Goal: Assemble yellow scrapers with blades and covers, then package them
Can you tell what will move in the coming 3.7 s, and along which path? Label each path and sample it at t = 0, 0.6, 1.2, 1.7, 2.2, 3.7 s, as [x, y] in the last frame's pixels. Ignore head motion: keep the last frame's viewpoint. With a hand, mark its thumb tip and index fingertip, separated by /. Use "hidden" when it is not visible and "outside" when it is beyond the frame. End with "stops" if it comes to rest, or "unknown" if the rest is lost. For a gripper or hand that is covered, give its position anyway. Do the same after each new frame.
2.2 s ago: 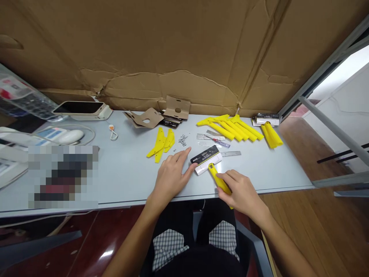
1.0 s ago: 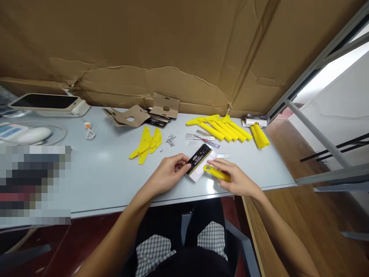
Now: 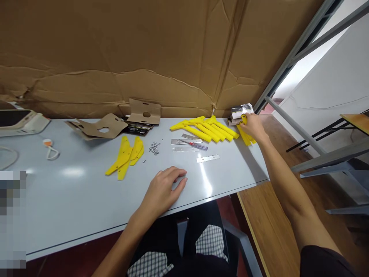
yellow scraper with black-and-white card sleeve: [244, 120] [239, 124] [237, 132] stops
yellow T-shaped scraper handle: [195, 132] [195, 132] [195, 132] [195, 132] [192, 130] [176, 161]
silver metal scraper blade: [208, 158] [208, 158] [205, 160] [177, 161] [168, 156] hidden
left hand: [184, 178]/[186, 176] [184, 179]/[186, 177] [185, 181]/[188, 177] [173, 167]/[176, 165] [163, 161]/[166, 163] [162, 148]/[162, 156]
right hand: [243, 124]/[244, 120] [239, 124]/[241, 122] [222, 157]/[220, 154] [183, 172]/[182, 165] [199, 135]/[203, 134] [179, 172]/[190, 164]

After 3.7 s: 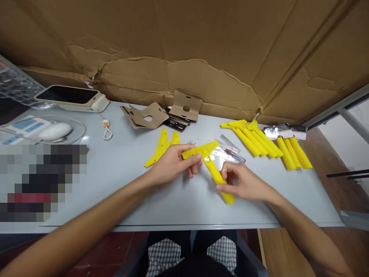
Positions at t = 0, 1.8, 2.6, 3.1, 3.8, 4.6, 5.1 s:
yellow T-shaped scraper handle: [215, 172] [213, 196] stops
small screwdriver with clear blue-red handle: [231, 153] [231, 153] [231, 153] [231, 153] [254, 171] hidden hidden
left hand: [204, 155]/[200, 163] [175, 137]/[176, 137] [141, 170]/[155, 163] [142, 174]/[151, 167] [145, 176]/[153, 169] [167, 180]/[167, 174] [180, 182]/[178, 177]
right hand: [216, 187]/[229, 179] [211, 156]/[205, 154] [269, 169]/[251, 164] [254, 170]/[251, 161] [257, 175]/[256, 172] [212, 158]/[208, 156] [218, 157]/[212, 156]

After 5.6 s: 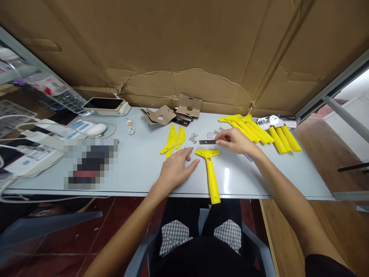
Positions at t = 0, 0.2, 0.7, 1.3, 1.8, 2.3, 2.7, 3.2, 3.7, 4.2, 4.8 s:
yellow T-shaped scraper handle: [212, 174] [212, 176] [210, 170] [208, 164] [208, 165] [211, 167] [208, 169] [211, 168] [213, 166] stops
flat yellow blade cover: [169, 146] [169, 146] [169, 146] [169, 146] [169, 146] [169, 146] [169, 146] [169, 146] [169, 146] [169, 146] [174, 135]
left hand: [197, 160]/[196, 151] [200, 159]/[200, 154] [205, 149]/[202, 147] [203, 145]/[201, 142] [203, 146]/[201, 143] [204, 147]/[200, 143] [203, 145]/[198, 140] [202, 145]/[195, 141] [202, 148]/[193, 142] [202, 144]/[198, 142] [183, 136]/[180, 131]
right hand: [216, 143]/[215, 143] [216, 148]/[217, 145] [217, 146]/[220, 146] [214, 141]/[217, 144] [213, 142]/[216, 147] [211, 144]/[217, 147] [208, 147]/[214, 142] [213, 144]/[214, 146] [211, 144]/[212, 146] [212, 143]/[213, 146] [214, 142]/[214, 145]

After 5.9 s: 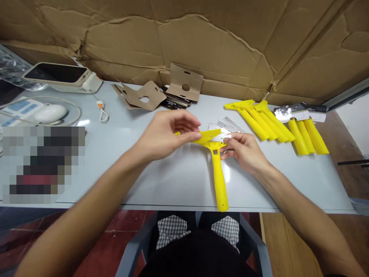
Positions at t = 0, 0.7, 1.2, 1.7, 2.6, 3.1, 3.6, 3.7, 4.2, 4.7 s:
yellow T-shaped scraper handle: [219, 172] [218, 173] [217, 173] [218, 170] [227, 165] [231, 165] [233, 164] stops
silver metal scraper blade: [218, 139] [209, 137] [209, 137] [215, 133] [216, 133] [219, 134] [219, 132] stops
flat yellow blade cover: [202, 136] [211, 143] [211, 144] [215, 140] [216, 139] [219, 140] [220, 138] stops
tiny metal screw: hidden hidden hidden hidden hidden hidden hidden hidden [189, 125] [204, 137]
left hand: [202, 136]/[199, 127] [212, 141]/[210, 136] [212, 144]/[207, 136] [216, 145]/[211, 136] [215, 137]/[209, 131] [181, 140]/[184, 142] [183, 124]/[188, 124] [184, 122]/[188, 123] [187, 125]/[188, 128] [200, 134]/[199, 136]
right hand: [221, 139]/[221, 143] [218, 143]/[215, 143] [228, 129]/[219, 141] [221, 141]/[219, 138] [216, 141]/[219, 150] [217, 144]/[219, 149] [219, 142]/[220, 148] stops

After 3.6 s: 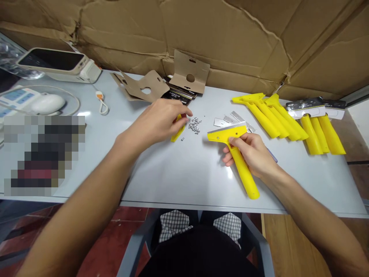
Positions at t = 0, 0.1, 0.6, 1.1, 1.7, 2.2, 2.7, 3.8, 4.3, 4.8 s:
yellow T-shaped scraper handle: [240, 162] [241, 162] [241, 161] [240, 160] [239, 162] [239, 163] [241, 165] [242, 156] [242, 158] [237, 155]
silver metal scraper blade: [227, 128] [227, 127] [227, 127] [228, 125] [226, 127] [227, 128] [227, 128] [239, 118] [238, 119] [246, 118]
flat yellow blade cover: [227, 135] [227, 134] [227, 133] [228, 132] [226, 134] [227, 134] [228, 135] [238, 125] [237, 125] [244, 126]
tiny metal screw: hidden hidden [193, 120] [210, 133] [217, 137] [216, 138] [215, 140] [227, 126] [226, 127] [231, 124]
left hand: [188, 118]/[193, 118] [189, 116]/[193, 117] [191, 120]/[193, 122] [207, 130]/[204, 132] [222, 139]/[217, 132] [221, 140]/[214, 128] [219, 142]/[214, 127] [184, 135]/[187, 137] [205, 144]/[210, 145] [227, 145]/[231, 127]
right hand: [226, 139]/[227, 145] [226, 138]/[227, 145] [226, 137]/[226, 143] [226, 136]/[228, 142] [224, 137]/[226, 145] [224, 137]/[228, 148] [226, 138]/[227, 146] [235, 130]/[234, 136] [235, 129]/[235, 136] [238, 129]/[234, 132]

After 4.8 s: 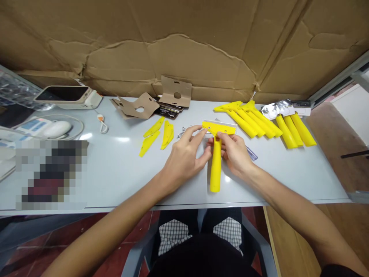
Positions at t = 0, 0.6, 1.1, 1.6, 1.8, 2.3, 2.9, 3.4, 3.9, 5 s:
yellow T-shaped scraper handle: [217, 155] [210, 148] [191, 157] [179, 158] [177, 159] [180, 158] [180, 161] [187, 155] stops
silver metal scraper blade: [220, 123] [223, 128] [212, 121] [199, 124] [198, 125] [197, 127] [199, 131] [211, 144] [215, 146] [214, 145]
flat yellow blade cover: [219, 129] [220, 133] [207, 126] [197, 131] [197, 132] [196, 135] [198, 138] [205, 147] [209, 149] [208, 146]
left hand: [207, 147]/[209, 132] [212, 151]/[215, 127] [209, 146]/[210, 142] [192, 148]/[195, 146] [191, 151]/[194, 150] [191, 146]/[198, 150] [196, 149]/[197, 158] [194, 153]/[205, 141] [197, 155]/[205, 143] [198, 155]/[204, 141]
right hand: [214, 133]/[213, 136] [214, 137]/[211, 136] [214, 130]/[204, 145] [215, 132]/[212, 127] [211, 135]/[211, 136] [212, 137]/[213, 138] [214, 140]/[211, 144] [217, 124]/[213, 139] [203, 153]/[207, 154] [202, 149]/[210, 154]

